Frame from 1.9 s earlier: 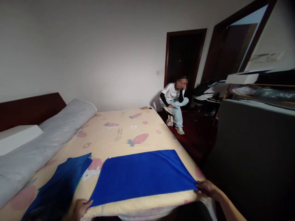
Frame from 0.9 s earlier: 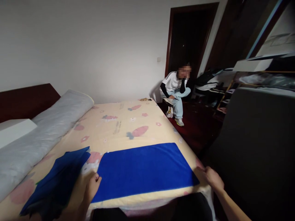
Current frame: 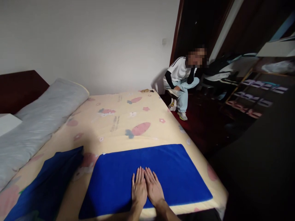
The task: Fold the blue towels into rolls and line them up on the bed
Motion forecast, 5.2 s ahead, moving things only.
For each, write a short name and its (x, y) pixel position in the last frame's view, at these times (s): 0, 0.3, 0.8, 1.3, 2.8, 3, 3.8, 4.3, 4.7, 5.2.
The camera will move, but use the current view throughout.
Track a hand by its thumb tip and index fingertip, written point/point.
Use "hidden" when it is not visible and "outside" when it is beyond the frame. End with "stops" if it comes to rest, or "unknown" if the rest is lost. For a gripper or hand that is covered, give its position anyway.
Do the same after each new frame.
left hand: (142, 182)/(144, 169) (142, 183)/(144, 170) (144, 181)/(144, 169) (98, 195)/(99, 184) (98, 197)/(100, 182) (112, 191)/(116, 175) unknown
right hand: (147, 182)/(143, 171) (146, 183)/(142, 172) (146, 182)/(142, 170) (185, 182)/(185, 172) (191, 185)/(191, 176) (173, 181)/(171, 170) (181, 177)/(182, 168) (153, 166)/(151, 157) (173, 162)/(172, 154) (159, 156)/(158, 149)

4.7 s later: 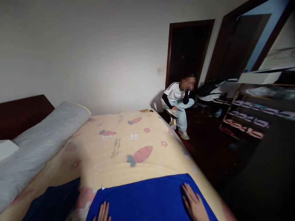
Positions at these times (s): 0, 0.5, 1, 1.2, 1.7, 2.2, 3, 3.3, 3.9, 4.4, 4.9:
right hand: (182, 197)/(179, 187) (165, 189)/(163, 179) (181, 186)/(181, 175) (181, 184)/(181, 175) (149, 196)/(144, 182) (165, 188)/(164, 178) (187, 183)/(186, 175) (155, 211)/(151, 197) outside/(195, 213) outside/(207, 218) outside/(156, 216)

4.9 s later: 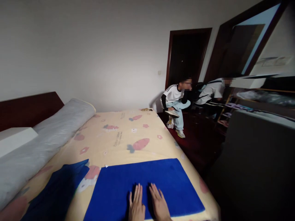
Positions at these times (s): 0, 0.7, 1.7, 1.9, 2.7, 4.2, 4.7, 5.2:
left hand: (140, 204)/(141, 187) (144, 214)/(145, 194) (121, 216)/(127, 196) (97, 219)/(103, 202) (138, 210)/(142, 192) unknown
right hand: (153, 199)/(148, 186) (151, 211)/(144, 195) (170, 205)/(167, 193) (189, 205)/(189, 195) (151, 205)/(145, 192) (175, 190)/(175, 182) (164, 182)/(163, 175) (155, 180)/(153, 171)

